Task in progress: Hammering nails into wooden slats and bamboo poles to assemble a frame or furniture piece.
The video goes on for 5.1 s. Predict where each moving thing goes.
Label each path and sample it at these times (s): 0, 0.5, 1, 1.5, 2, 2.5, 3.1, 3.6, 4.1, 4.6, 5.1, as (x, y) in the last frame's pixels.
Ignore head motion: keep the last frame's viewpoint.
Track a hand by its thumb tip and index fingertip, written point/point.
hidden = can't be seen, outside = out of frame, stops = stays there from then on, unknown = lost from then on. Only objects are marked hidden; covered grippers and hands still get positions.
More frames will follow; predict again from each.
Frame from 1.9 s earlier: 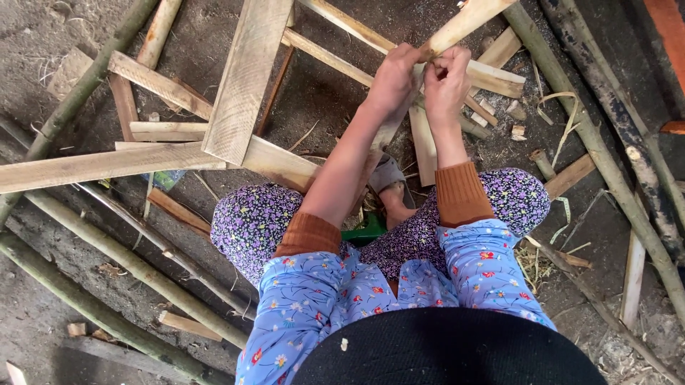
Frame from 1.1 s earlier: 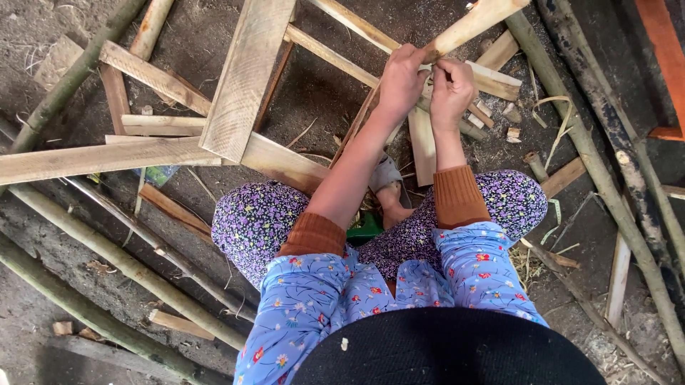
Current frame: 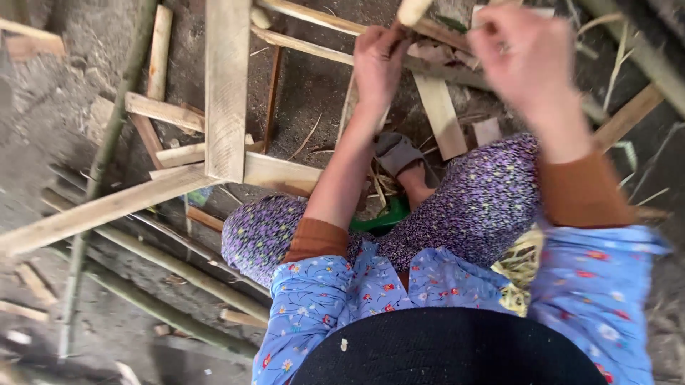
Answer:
short bamboo piece: (460, 75) (460, 75) (448, 98) (396, 123) (372, 100) (365, 93) (361, 93) (369, 97) stops
flat wooden slat: (349, 109) (403, 119) (443, 82) (451, 74) (456, 74) (458, 73) (459, 70) (451, 71) (418, 107) (415, 123) (419, 115)
left hand: (406, 33)/(409, 33) (423, 36)/(422, 35) (439, 28)/(446, 15) (443, 24)/(452, 12) (448, 25)/(455, 13) (449, 25)/(456, 12) (447, 23)/(456, 11) (443, 27)/(451, 13) (433, 37)/(438, 30) (431, 45)/(433, 41) (428, 48)/(435, 34)
right hand: (481, 22)/(479, 28) (452, 78)/(453, 55) (461, 75)/(457, 64) (412, 93)/(431, 75) (391, 88)/(401, 65) (392, 75)/(399, 57) (394, 71)/(399, 53) (398, 80)/(413, 57) (454, 190)/(466, 191) (473, 109)/(475, 105) (421, 41)/(430, 36)

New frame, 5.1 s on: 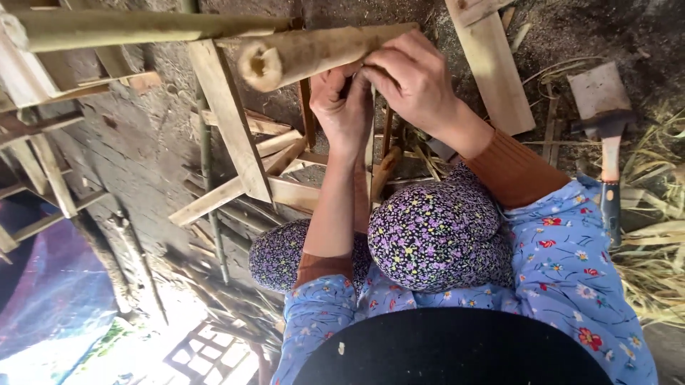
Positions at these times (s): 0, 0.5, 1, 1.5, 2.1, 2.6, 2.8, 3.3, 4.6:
claw hammer with black grip: (610, 169) (610, 169) (610, 169) (610, 169) (610, 169) (610, 169) hidden hidden (651, 136)
flat wooden slat: (367, 155) (369, 147) (367, 151) (367, 155) (388, 147) (418, 124) (429, 122) (432, 117) (367, 176)
left hand: (372, 70)/(366, 60) (373, 72)/(364, 60) (375, 73)/(367, 59) (372, 70)/(368, 63) (391, 60)/(388, 58) (409, 55)/(407, 57) (416, 58)/(416, 55) (411, 65)/(412, 60) (365, 85)/(364, 86)
right hand: (363, 63)/(367, 59) (390, 42)/(390, 47) (377, 55)/(380, 55) (372, 56)/(370, 56) (524, 111)/(524, 108) (516, 92)/(513, 92) (471, 83)/(472, 87) (474, 95)/(470, 99) (643, 138)/(661, 132)

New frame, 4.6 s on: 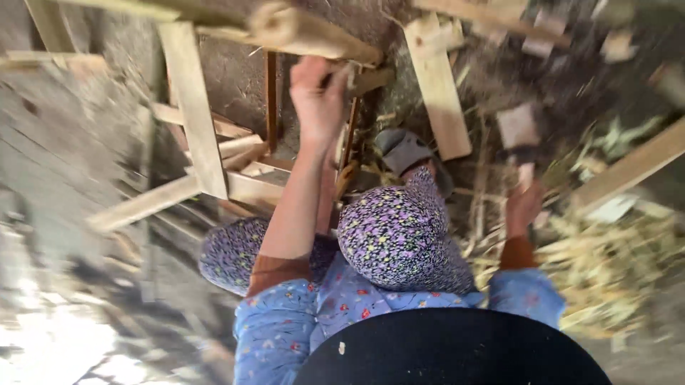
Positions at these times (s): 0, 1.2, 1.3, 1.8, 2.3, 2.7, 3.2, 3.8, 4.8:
claw hammer with black grip: (524, 187) (425, 173) (414, 166) (378, 157) (373, 150) (372, 148) (370, 146) (365, 145) (370, 142)
flat wooden slat: (332, 160) (323, 132) (323, 131) (323, 130) (327, 130) (328, 129) (327, 131) (328, 127) (325, 133)
left hand: (349, 67)/(351, 66) (356, 43)/(362, 33) (357, 42)/(364, 32) (356, 41)/(364, 35) (355, 45)/(363, 27) (359, 42)/(365, 41) (358, 41)/(359, 26) (359, 43)/(365, 40) (351, 47)/(357, 30)
right hand: (521, 186)/(532, 184) (421, 157)/(411, 142) (405, 156)/(402, 128) (367, 142)/(365, 115) (365, 137)/(359, 109) (365, 134)/(361, 108) (366, 133)/(358, 109) (361, 132)/(355, 119) (367, 125)/(360, 125)

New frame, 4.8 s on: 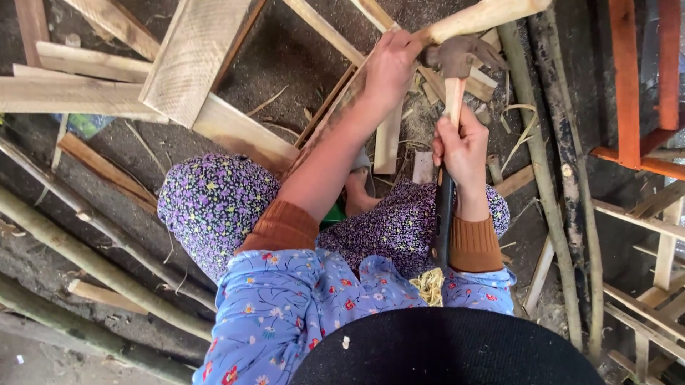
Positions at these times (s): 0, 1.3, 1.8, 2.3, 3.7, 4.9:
right hand: (441, 117)/(434, 114) (442, 119)/(435, 118) (436, 121)/(443, 94) (433, 121)/(433, 100) (440, 121)/(434, 110) (437, 118)/(433, 107)

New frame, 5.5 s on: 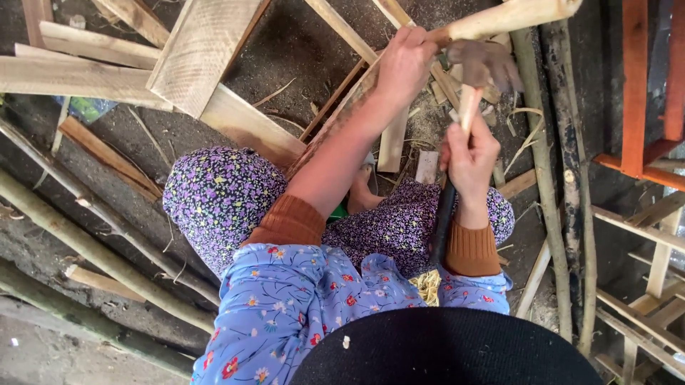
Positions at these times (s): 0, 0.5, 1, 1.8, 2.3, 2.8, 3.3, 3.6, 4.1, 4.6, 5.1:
claw hammer with black grip: (462, 137) (462, 134) (457, 132) (460, 135) (469, 132) (473, 135) (472, 133) (480, 131) (484, 131) (478, 128) (487, 133)
left hand: (429, 43)/(430, 45) (428, 43)/(431, 44) (426, 44)/(433, 42) (423, 43)/(436, 30) (431, 69)/(434, 36) (434, 69)/(438, 33) (435, 67)/(440, 38) (444, 51)/(446, 34) (449, 40)/(451, 40) (445, 46)/(449, 38) (445, 50)/(452, 36)
right hand: (452, 121)/(450, 105) (452, 122)/(448, 110) (449, 121)/(453, 96) (451, 120)/(455, 96) (464, 114)/(472, 85) (465, 117)/(479, 86) (467, 114)/(469, 89) (476, 113)/(484, 85) (479, 111)/(481, 87) (471, 110)/(469, 91) (482, 114)/(476, 106)

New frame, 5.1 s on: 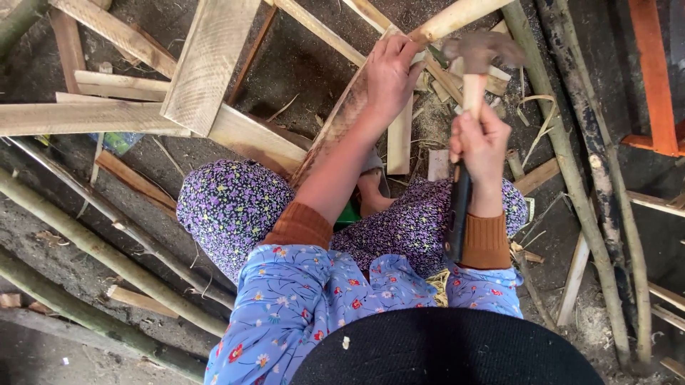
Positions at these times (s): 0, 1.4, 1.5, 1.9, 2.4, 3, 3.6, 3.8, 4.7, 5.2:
flat wooden slat: (345, 115) (409, 123) (405, 127) (421, 123) (407, 122) (431, 114) (445, 111) (442, 111) (438, 116) (437, 118)
left hand: (421, 56)/(424, 42) (423, 76)/(429, 52) (416, 79)/(419, 54) (418, 81)/(419, 56) (402, 77)/(402, 55) (427, 75)/(427, 50) (446, 88)/(434, 58) (442, 88)/(434, 60) (439, 98)/(428, 67) (433, 88)/(432, 60)

